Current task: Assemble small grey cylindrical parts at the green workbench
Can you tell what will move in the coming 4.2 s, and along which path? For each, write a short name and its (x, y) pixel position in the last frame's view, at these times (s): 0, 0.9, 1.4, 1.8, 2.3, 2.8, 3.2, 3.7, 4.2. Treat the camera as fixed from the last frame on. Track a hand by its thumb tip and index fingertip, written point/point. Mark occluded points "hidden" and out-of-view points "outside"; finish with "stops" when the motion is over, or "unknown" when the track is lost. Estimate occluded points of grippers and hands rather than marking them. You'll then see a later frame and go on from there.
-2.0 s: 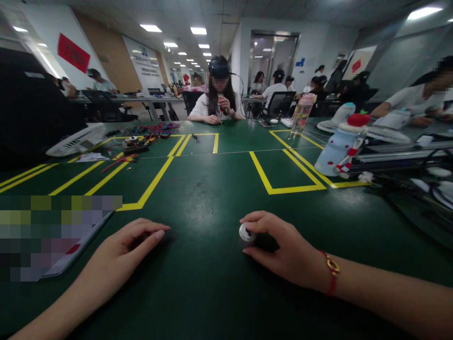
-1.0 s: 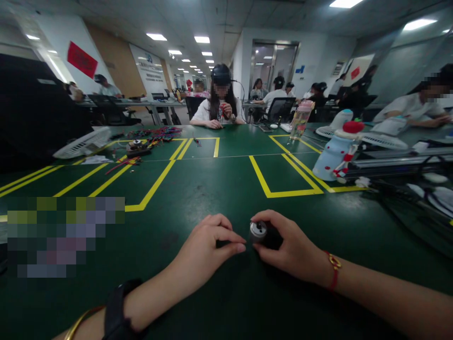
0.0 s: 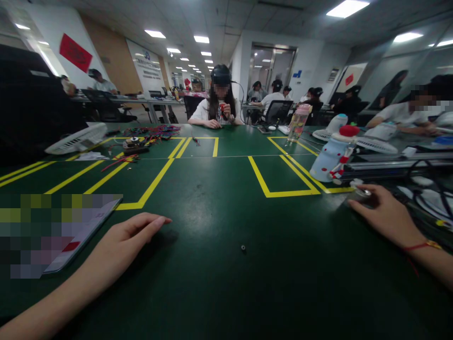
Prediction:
grey cylindrical motor: (358, 196) (355, 199) (355, 199) (355, 199) (357, 197) (327, 198) (251, 239) (241, 237) (242, 240)
tiny dark metal gear: (243, 248) hidden hidden hidden hidden hidden hidden (241, 235) hidden
left hand: (165, 219)/(167, 223) (171, 223)/(172, 231) (170, 223)/(172, 232) (171, 224)/(171, 234) (171, 227)/(172, 234) (173, 229)/(174, 235) (172, 231)/(173, 236) (215, 233)/(220, 225) (244, 228)/(247, 232)
right hand: (349, 199)/(359, 186) (367, 185)/(368, 187) (365, 188)/(369, 191) (364, 189)/(366, 192) (350, 203)/(365, 194) (324, 205)/(333, 191) (254, 256)/(252, 235) (244, 258)/(239, 233) (246, 257)/(241, 220)

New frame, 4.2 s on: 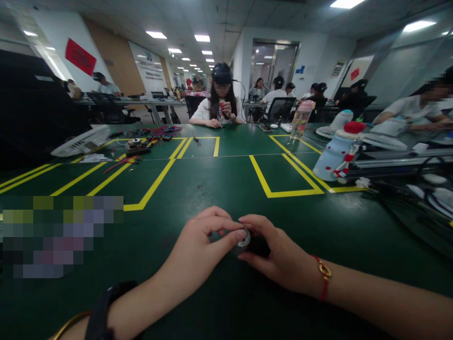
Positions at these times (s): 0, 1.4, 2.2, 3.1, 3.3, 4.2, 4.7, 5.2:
grey cylindrical motor: (242, 242) (360, 191) (359, 193) (359, 193) (359, 193) (327, 198) (243, 241) (244, 239)
tiny dark metal gear: hidden (244, 249) (357, 174) hidden hidden hidden (244, 237) (246, 231)
left hand: (243, 230)/(246, 234) (167, 225)/(170, 221) (168, 226)/(170, 226) (165, 229)/(168, 229) (166, 230)/(169, 231) (170, 229)/(173, 232) (182, 230)/(184, 229) (241, 229)/(245, 232)
right hand: (246, 259)/(241, 222) (349, 193)/(361, 180) (358, 174)/(359, 175) (362, 183)/(366, 184) (363, 182)/(370, 181) (324, 209)/(335, 191) (246, 264)/(242, 230) (246, 259)/(246, 225)

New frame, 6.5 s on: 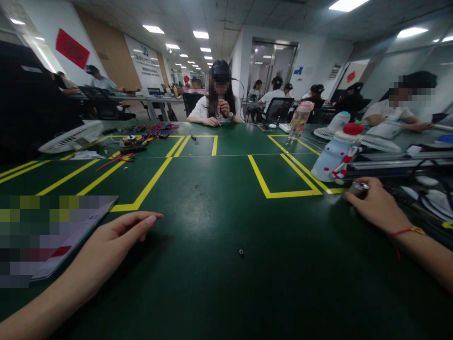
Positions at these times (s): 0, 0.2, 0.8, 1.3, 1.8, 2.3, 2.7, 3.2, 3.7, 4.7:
grey cylindrical motor: (356, 192) (355, 192) (353, 193) (353, 193) (353, 193) (311, 198) (243, 243) (244, 244) (250, 240) (331, 191)
tiny dark metal gear: (241, 252) (241, 252) hidden hidden hidden hidden (243, 241) (243, 238) (243, 243) (242, 252)
left hand: (153, 218)/(156, 217) (157, 220)/(159, 218) (160, 222)/(162, 222) (161, 226)/(162, 226) (160, 226)/(163, 226) (164, 226)/(165, 226) (167, 226)/(168, 225) (242, 236)/(249, 239) (250, 233)/(256, 234) (176, 223)/(178, 221)
right hand: (346, 191)/(357, 181) (321, 194)/(332, 177) (341, 178)/(340, 178) (360, 181)/(365, 184) (355, 186)/(364, 187) (310, 208)/(318, 190) (248, 265)/(241, 237) (245, 265)/(244, 231) (251, 257)/(245, 228) (322, 197)/(327, 182)

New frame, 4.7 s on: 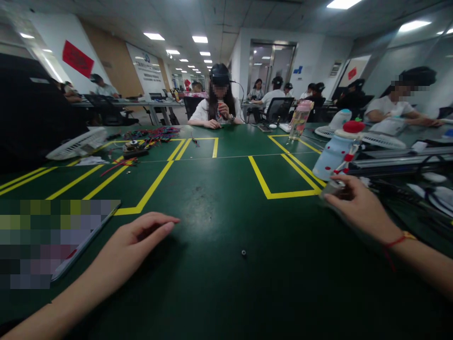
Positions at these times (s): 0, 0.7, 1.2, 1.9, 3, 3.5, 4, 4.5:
grey cylindrical motor: (332, 190) (355, 192) (355, 192) (355, 192) (249, 244) (244, 243) (259, 232) (358, 190)
tiny dark metal gear: (243, 253) hidden hidden hidden hidden (244, 237) (242, 245) (241, 254)
left hand: (177, 226)/(180, 223) (167, 228)/(170, 229) (170, 228)/(173, 230) (171, 229)/(173, 232) (171, 231)/(173, 233) (238, 240)/(246, 234) (238, 253)/(246, 251) (229, 233)/(236, 228)
right hand: (324, 196)/(329, 181) (244, 253)/(240, 251) (359, 181)/(362, 184) (356, 179)/(362, 183) (255, 262)/(251, 238) (246, 267)/(247, 227) (259, 244)/(255, 218) (345, 191)/(356, 181)

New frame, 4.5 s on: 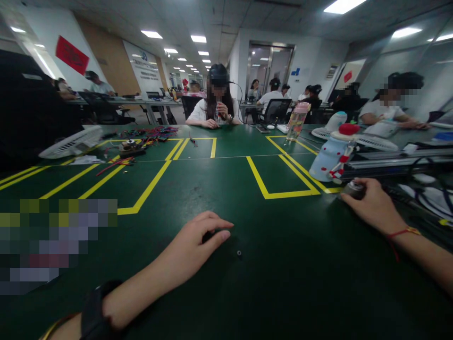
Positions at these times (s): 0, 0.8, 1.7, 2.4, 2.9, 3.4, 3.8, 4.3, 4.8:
grey cylindrical motor: (352, 191) (350, 192) (350, 192) (347, 190) (242, 237) (243, 237) (255, 233) (333, 193) (349, 191)
tiny dark metal gear: (239, 253) (239, 253) hidden hidden (243, 234) (243, 232) (243, 242) (242, 253) (242, 253)
left hand: (227, 233)/(234, 228) (156, 228)/(161, 220) (166, 234)/(170, 232) (170, 236)/(173, 234) (169, 238)/(173, 234) (238, 231)/(243, 228) (240, 251)/(244, 250) (185, 231)/(190, 223) (175, 232)/(178, 227)
right hand: (340, 192)/(350, 182) (271, 239)/(263, 214) (354, 183)/(358, 184) (337, 197)/(352, 185) (247, 256)/(241, 232) (243, 263)/(247, 215) (253, 249)/(247, 227) (325, 195)/(328, 181) (253, 257)/(247, 236)

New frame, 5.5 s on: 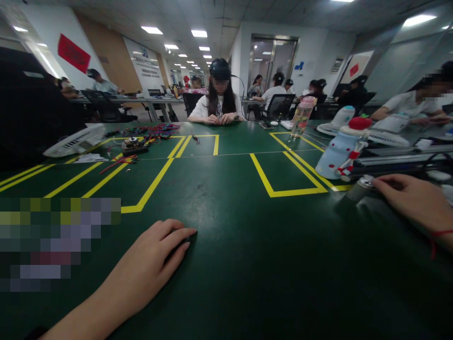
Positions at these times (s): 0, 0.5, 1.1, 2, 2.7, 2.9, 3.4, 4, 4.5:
grey cylindrical motor: (361, 188) (361, 188) (361, 188) (360, 188) (249, 244) (247, 248) (248, 248) (259, 240) (301, 203)
tiny dark metal gear: hidden hidden hidden hidden hidden (248, 246) (251, 237) (246, 247) (243, 252)
left hand: (188, 246)/(197, 233) (188, 248)/(198, 234) (188, 250)/(198, 235) (186, 245)/(192, 231) (180, 233)/(183, 229) (184, 234)/(187, 229) (249, 234)/(253, 240) (244, 253)/(248, 248) (182, 227)/(184, 227)
right hand: (375, 179)/(377, 184) (369, 183)/(371, 183) (366, 183)/(368, 181) (350, 193)/(366, 184) (251, 264)/(248, 239) (249, 269)/(243, 245) (248, 269)/(247, 233) (260, 259)/(251, 234) (296, 212)/(299, 195)

